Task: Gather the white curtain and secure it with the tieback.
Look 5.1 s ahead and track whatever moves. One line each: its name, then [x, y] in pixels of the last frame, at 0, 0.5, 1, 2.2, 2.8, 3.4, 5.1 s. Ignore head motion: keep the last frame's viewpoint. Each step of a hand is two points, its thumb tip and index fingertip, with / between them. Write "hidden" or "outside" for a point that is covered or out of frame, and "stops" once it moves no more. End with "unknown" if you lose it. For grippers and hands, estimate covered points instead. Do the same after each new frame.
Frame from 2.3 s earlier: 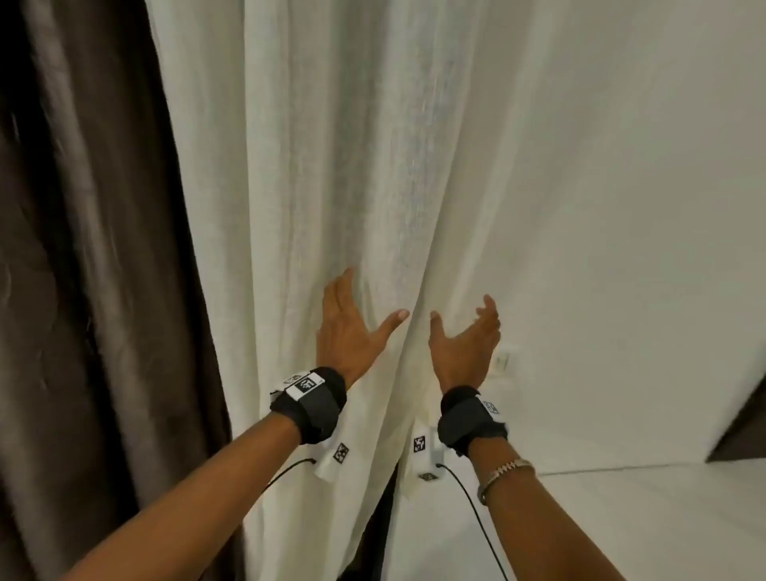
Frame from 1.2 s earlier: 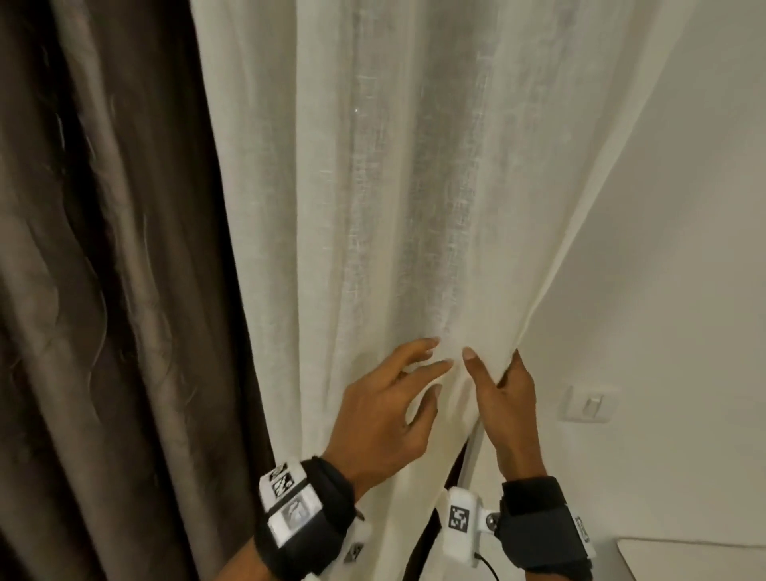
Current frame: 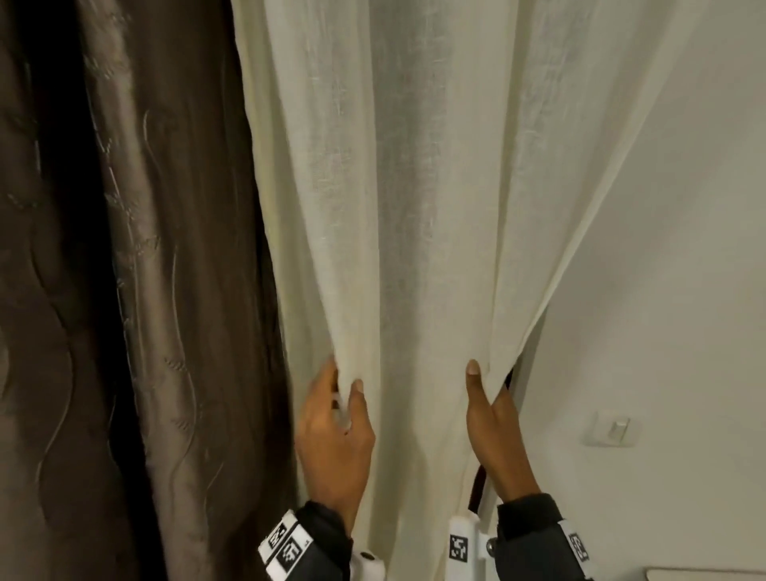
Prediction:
white sheer curtain: [419, 240] [415, 226] [445, 222] [435, 357] [436, 366] [421, 367] hidden
white fabric tieback: hidden hidden hidden [449, 543] [502, 473] [438, 520] [533, 512]
left hand: [361, 386]/[340, 353] [447, 463]/[469, 426] [385, 402]/[374, 375] [443, 475]/[431, 440] [450, 501]/[443, 463] [431, 493]/[407, 478] [536, 531]/[542, 513]
right hand: [475, 361]/[484, 347] [440, 383]/[447, 368] [471, 359]/[473, 344] [430, 555]/[434, 536] [496, 472]/[498, 462] [448, 501]/[427, 489] unknown

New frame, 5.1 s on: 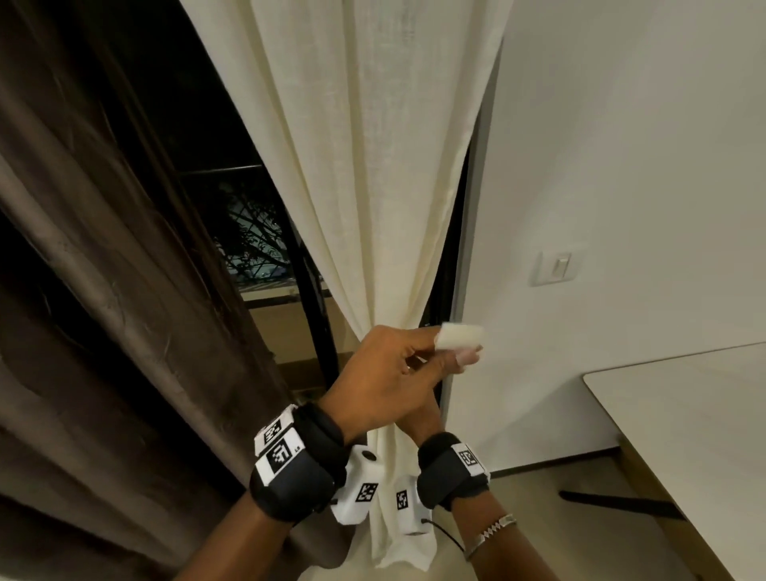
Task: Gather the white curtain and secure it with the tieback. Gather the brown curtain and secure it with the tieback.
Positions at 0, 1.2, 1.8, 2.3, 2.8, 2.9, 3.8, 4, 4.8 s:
white sheer curtain: hidden [363, 224] [363, 218] [355, 221] [359, 221] [357, 218] [354, 212] [353, 210] [326, 193]
white fabric tieback: [455, 338] [380, 347] [380, 349] [380, 349] [386, 340] [391, 345] [373, 375] stops
left hand: [463, 354]/[471, 340] [378, 341]/[391, 335] [389, 352]/[390, 348] [391, 348]/[383, 358] [401, 339]/[381, 368] [385, 327]/[384, 356] [286, 293]/[300, 294] [296, 299]/[301, 293] [269, 327]/[269, 332]

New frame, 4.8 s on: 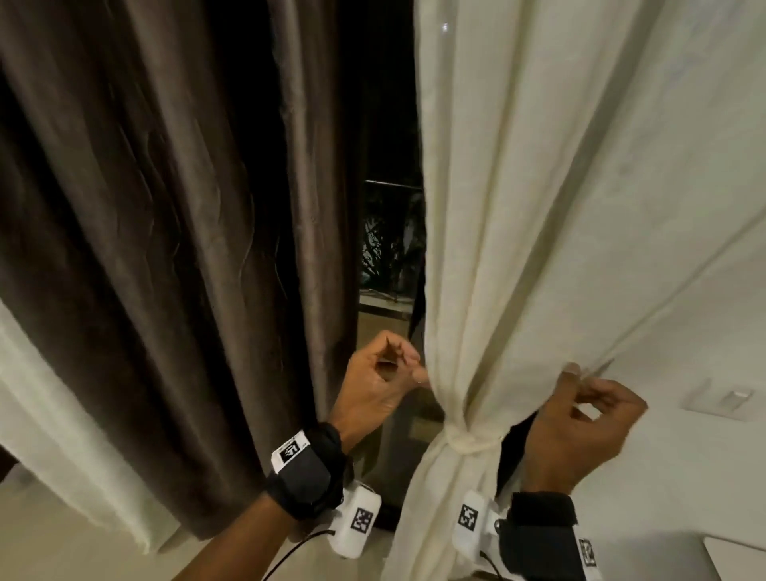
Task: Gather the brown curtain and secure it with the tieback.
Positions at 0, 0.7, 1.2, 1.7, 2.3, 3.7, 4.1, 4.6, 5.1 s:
white sheer curtain: [539, 252] [459, 286] stops
brown satin curtain: [191, 252] [197, 225] [147, 206] [167, 207] [150, 171] [168, 78] [156, 8] outside outside
brown tieback with white tabs: hidden hidden hidden hidden hidden hidden hidden [170, 169] [149, 176]
left hand: [428, 359]/[411, 358] [247, 328]/[232, 283] [265, 361]/[276, 335] [170, 312]/[140, 284] [97, 302]/[70, 273] [195, 214]/[188, 195] [183, 169]/[190, 147] [144, 176]/[127, 127] [121, 189]/[114, 163]
right hand: [576, 368]/[590, 384] [323, 321]/[345, 323] [235, 311]/[284, 296] [241, 312]/[257, 314] [196, 281]/[222, 299] [165, 302]/[187, 258] [167, 287]/[194, 255] [170, 157]/[189, 141] [138, 131]/[140, 103]

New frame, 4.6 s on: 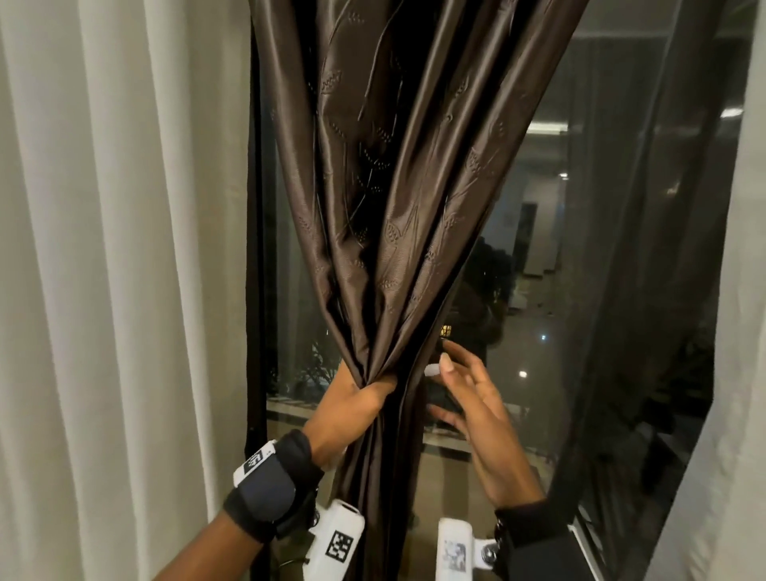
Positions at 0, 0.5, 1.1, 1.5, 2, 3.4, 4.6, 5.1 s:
brown satin curtain: [389, 240] [383, 246] [399, 217] [407, 204] [389, 211] [400, 201] [399, 211] [399, 211]
brown tieback with white tabs: [431, 370] [435, 386] [469, 369] [470, 337] [389, 307] [382, 320] [394, 321] [386, 317]
left hand: [398, 375]/[408, 337] [385, 392]/[409, 376] [420, 334]/[403, 288] [411, 320]/[385, 301] [388, 356]/[364, 291] [360, 325]/[374, 306] [383, 328]/[369, 328] [386, 330]/[374, 328]
right hand: [446, 364]/[440, 342] [432, 345]/[425, 317] [455, 328]/[451, 315] [445, 334]/[450, 315] [385, 327]/[383, 302] [397, 318]/[375, 289] [404, 326]/[411, 289] [389, 334]/[387, 311]

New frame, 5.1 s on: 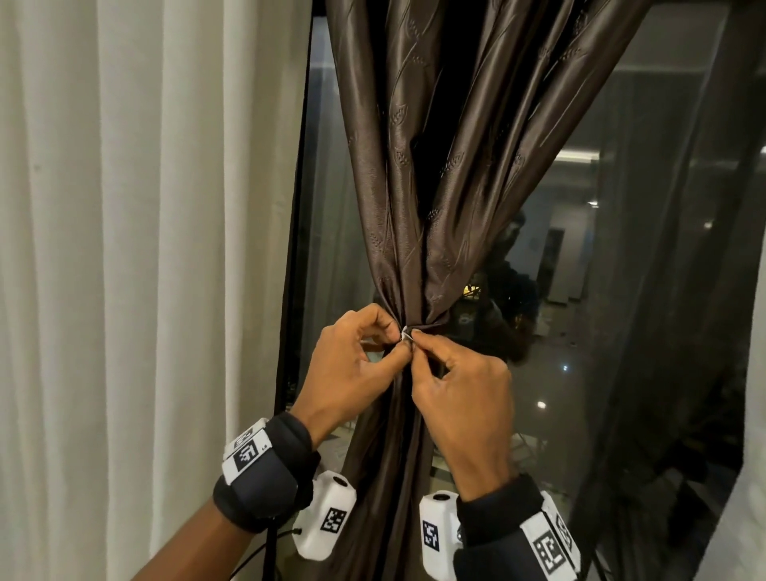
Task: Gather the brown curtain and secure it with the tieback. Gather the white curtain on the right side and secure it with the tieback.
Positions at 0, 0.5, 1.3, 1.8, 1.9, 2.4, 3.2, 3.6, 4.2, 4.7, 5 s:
brown satin curtain: [429, 234] [429, 234] [442, 244] [105, 450] stops
white sheer curtain: [162, 276] [162, 276] [162, 276] [162, 276] [162, 276] [155, 292] [153, 285] [168, 285] [152, 290] [172, 287] [165, 296]
left hand: [410, 344]/[399, 342] [390, 321]/[388, 320] [384, 300]/[386, 304] [253, 374]/[255, 370] [208, 391]/[209, 384] [177, 414]/[168, 387] [157, 414]/[160, 401] [45, 390]/[16, 366] [114, 425]/[130, 409] [165, 377]/[170, 360] [147, 353]/[153, 340]
right hand: [412, 349]/[412, 326] [379, 398]/[392, 324] [470, 306]/[469, 313] [311, 376]/[316, 373] [246, 387]/[273, 368] [227, 380]/[251, 369] [178, 371]/[214, 376] [185, 389]/[206, 399] [161, 386]/[191, 388] [137, 435]/[179, 408] [142, 425]/[138, 400]

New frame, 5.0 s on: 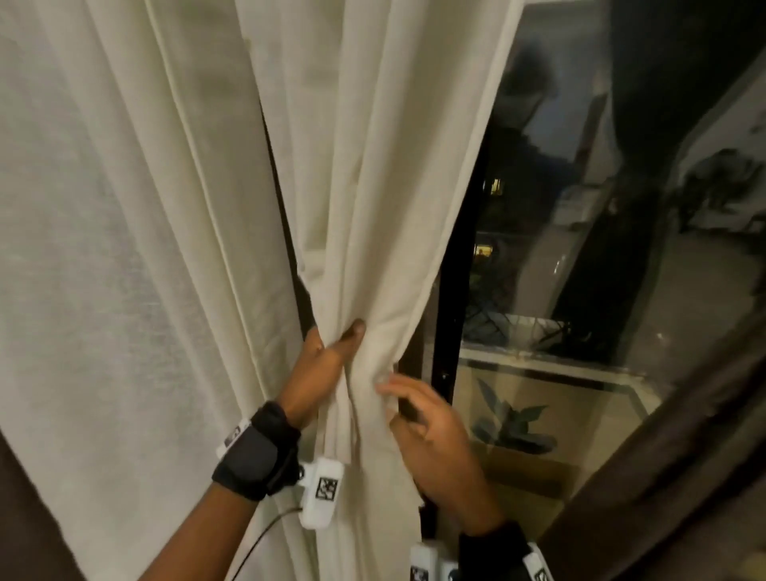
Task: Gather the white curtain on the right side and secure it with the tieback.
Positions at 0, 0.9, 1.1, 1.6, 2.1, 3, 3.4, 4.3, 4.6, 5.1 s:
white sheer curtain: [377, 240] [374, 336] [374, 337] [378, 335] [395, 337] [380, 337] [373, 343] [382, 347] [367, 347] [371, 349]
white fabric tieback: hidden [434, 436] [417, 431] [387, 451] [357, 469] [399, 452] [380, 423] [376, 468] [388, 414] [401, 412]
left hand: [361, 319]/[364, 301] [379, 418]/[367, 393] [380, 427]/[368, 396] [381, 422]/[369, 401] [360, 430]/[377, 438] [411, 439]/[387, 430] [366, 408]/[372, 397] [409, 484]/[379, 410] [368, 440]/[354, 414] [370, 451]/[358, 420]
right hand: [386, 408]/[374, 380] [427, 440]/[429, 435] [395, 428]/[403, 415] [378, 458]/[366, 424] [375, 466]/[387, 432] [372, 455]/[374, 429] [378, 464]/[389, 406] [388, 439]/[396, 403] [405, 417]/[407, 396] [417, 422]/[425, 392]

